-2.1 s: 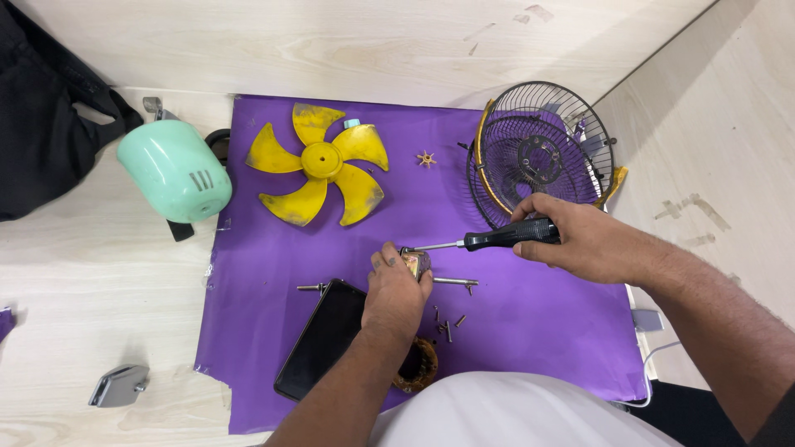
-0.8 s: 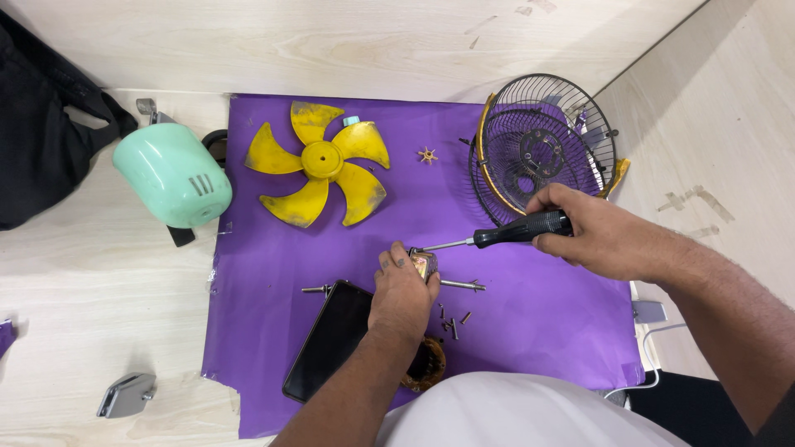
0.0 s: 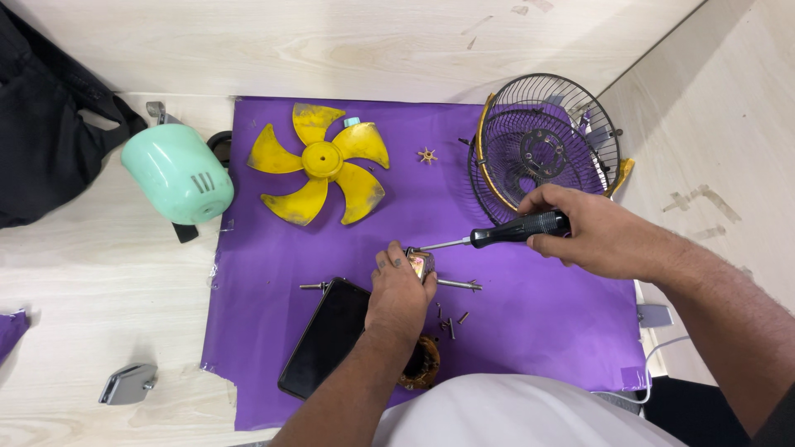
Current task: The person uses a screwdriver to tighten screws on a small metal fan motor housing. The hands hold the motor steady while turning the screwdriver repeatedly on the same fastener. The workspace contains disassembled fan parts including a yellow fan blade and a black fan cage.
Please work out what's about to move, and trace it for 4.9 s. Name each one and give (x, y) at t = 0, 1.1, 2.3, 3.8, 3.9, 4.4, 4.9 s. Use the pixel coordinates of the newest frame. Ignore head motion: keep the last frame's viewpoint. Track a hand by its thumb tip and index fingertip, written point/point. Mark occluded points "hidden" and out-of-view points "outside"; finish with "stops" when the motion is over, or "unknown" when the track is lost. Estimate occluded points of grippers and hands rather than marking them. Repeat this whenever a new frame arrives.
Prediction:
left hand: (432, 277)/(391, 245) (427, 274)/(393, 245) (426, 280)/(398, 246) (425, 281)/(401, 246) (426, 283)/(404, 244) (413, 289)/(410, 259) (416, 287)/(411, 259)
right hand: (525, 243)/(525, 214) (517, 235)/(520, 212) (512, 226)/(515, 206) (515, 231)/(515, 205) (516, 231)/(517, 205) (511, 225)/(516, 210) (519, 238)/(519, 199)

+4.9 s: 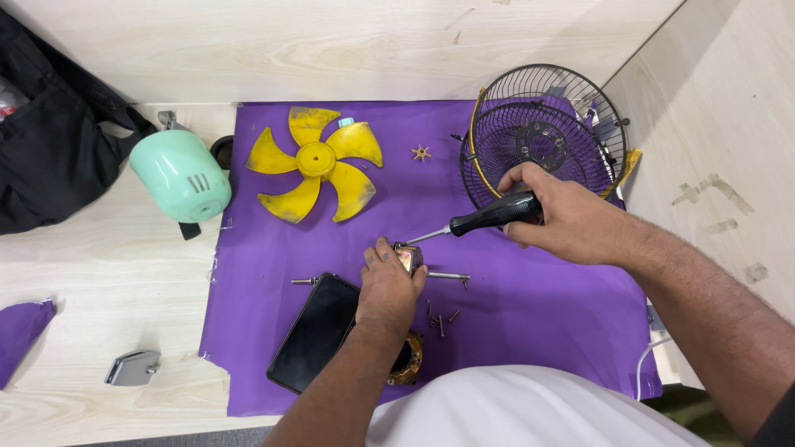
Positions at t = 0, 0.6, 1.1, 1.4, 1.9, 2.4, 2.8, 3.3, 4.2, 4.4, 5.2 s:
black-handled screwdriver: (472, 220) (471, 217) (471, 215) (470, 215) (469, 215) (470, 215) (471, 216) (471, 219) (473, 216) (471, 223) (488, 174)
metal fan motor housing with shaft: (406, 261) (406, 261) (407, 261) (407, 262) (406, 263) (407, 262) (406, 263) (406, 262) (408, 261) (410, 263) (400, 236)
left hand: (412, 284)/(407, 256) (407, 287)/(411, 259) (419, 279)/(396, 247) (412, 287)/(410, 260) (424, 276)/(381, 242) (425, 274)/(381, 243) (425, 273)/(380, 242) (425, 273)/(380, 242) (429, 270)/(384, 240) (429, 272)/(384, 241) (414, 241)/(369, 212)
right hand: (502, 231)/(503, 192) (492, 217)/(507, 203) (490, 211)/(509, 201) (486, 208)/(508, 198) (485, 211)/(508, 201) (485, 212)/(508, 200) (484, 213)/(507, 202) (485, 218)/(505, 207) (494, 225)/(501, 198) (485, 226)/(498, 206) (525, 179)/(519, 163)

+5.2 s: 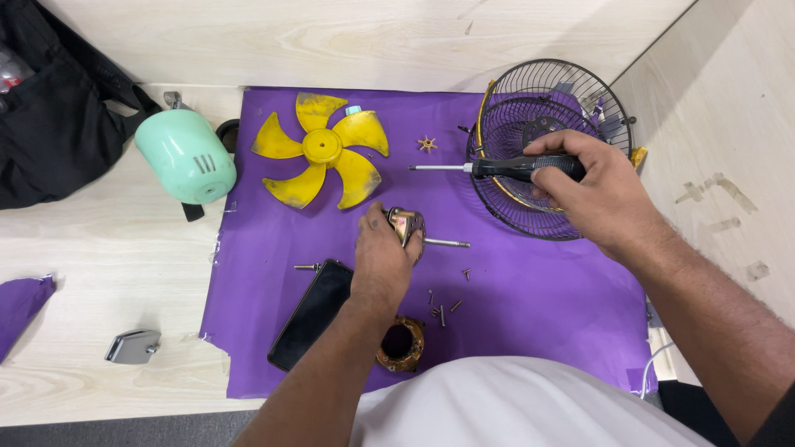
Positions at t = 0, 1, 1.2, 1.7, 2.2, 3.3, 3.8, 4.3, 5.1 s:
black-handled screwdriver: (497, 168) (496, 166) (491, 167) (482, 202) (478, 213) stops
metal fan motor housing with shaft: (404, 228) (403, 194) (402, 194) (404, 234) (406, 248) stops
left hand: (418, 233)/(375, 203) (418, 193)/(373, 165) (417, 195)/(373, 167) (419, 238)/(377, 209) (418, 253)/(381, 227) (415, 259)/(382, 227) (404, 274)/(400, 241) (404, 277)/(401, 240) (417, 258)/(378, 229)
right hand: (533, 174)/(528, 158) (529, 176)/(535, 156) (524, 182)/(530, 157) (515, 214)/(512, 188) (504, 223)/(501, 201) (504, 200)/(512, 194) (506, 182)/(525, 219) (510, 210)/(519, 198) (510, 205)/(529, 208)

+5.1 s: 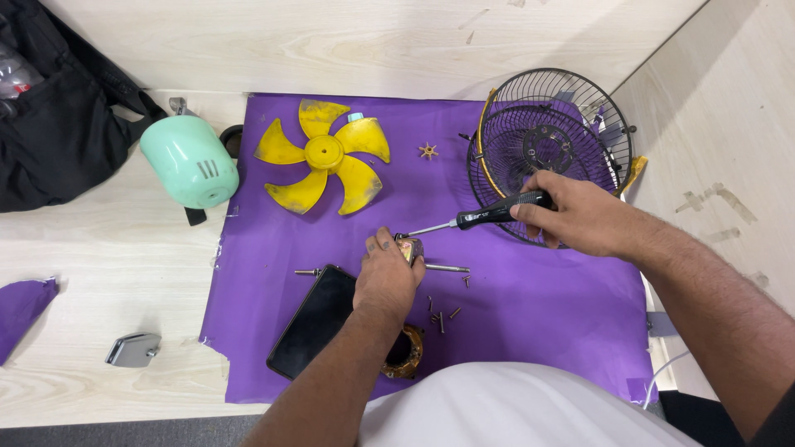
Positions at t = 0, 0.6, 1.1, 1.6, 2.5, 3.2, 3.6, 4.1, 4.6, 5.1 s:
left hand: (418, 262)/(380, 232) (418, 262)/(380, 232) (418, 264)/(380, 233) (419, 264)/(381, 234) (421, 265)/(382, 233) (419, 269)/(381, 239) (422, 273)/(384, 239) (423, 275)/(385, 241) (419, 275)/(387, 243) (410, 289)/(406, 264)
right hand: (511, 209)/(529, 213) (512, 217)/(514, 200) (507, 211)/(518, 189) (510, 207)/(524, 201) (511, 221)/(515, 203) (511, 224)/(511, 202) (508, 222)/(514, 209) (516, 215)/(525, 213) (514, 218)/(527, 213) (516, 229)/(519, 205)

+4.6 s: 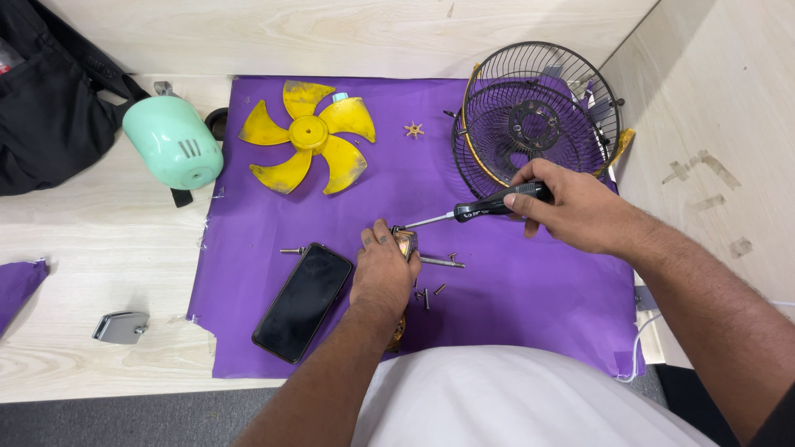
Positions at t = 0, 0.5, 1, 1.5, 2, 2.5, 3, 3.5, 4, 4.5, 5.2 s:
left hand: (412, 259)/(379, 226) (403, 273)/(399, 248) (414, 258)/(376, 225) (415, 259)/(377, 226) stops
right hand: (505, 199)/(519, 194) (507, 210)/(511, 186) (507, 214)/(507, 189) (509, 215)/(513, 186) (506, 203)/(513, 187) (508, 216)/(512, 188) (503, 199)/(508, 183) (501, 194)/(517, 194) (499, 192)/(512, 181) (501, 200)/(506, 179) (508, 213)/(510, 185)

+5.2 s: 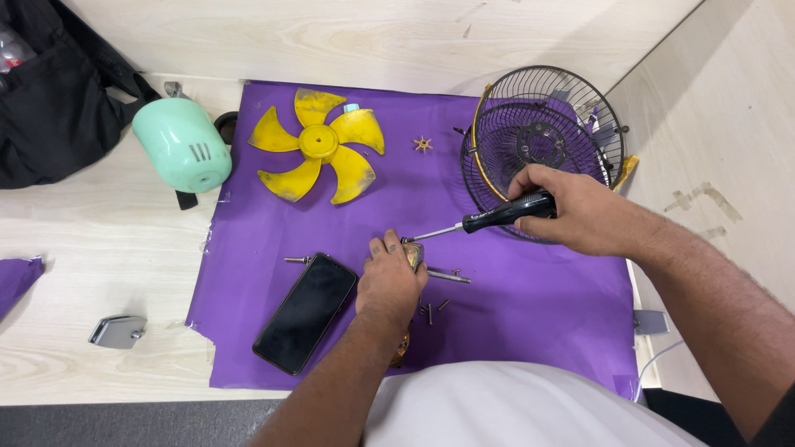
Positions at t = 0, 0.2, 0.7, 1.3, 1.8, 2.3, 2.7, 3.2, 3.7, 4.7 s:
black-handled screwdriver: (483, 220) (483, 217) (481, 213) (481, 213) (479, 223) (489, 178) (489, 165) (486, 177) stops
metal fan motor housing with shaft: (411, 257) (411, 257) (412, 258) (411, 258) (414, 259) (404, 245) (400, 220) (401, 214) stops
left hand: (422, 268)/(386, 235) (423, 267)/(387, 235) (422, 268)/(388, 237) (423, 268)/(388, 236) (426, 270)/(393, 235) (417, 251)/(378, 225) (411, 218)/(370, 193) (411, 213)/(370, 187) stops
right hand: (514, 227)/(516, 200) (513, 224)/(517, 198) (508, 215)/(513, 191) (508, 218)/(511, 189) (491, 207)/(504, 203) (534, 172)/(527, 169) (523, 170)/(523, 157) (518, 183)/(517, 165) stops

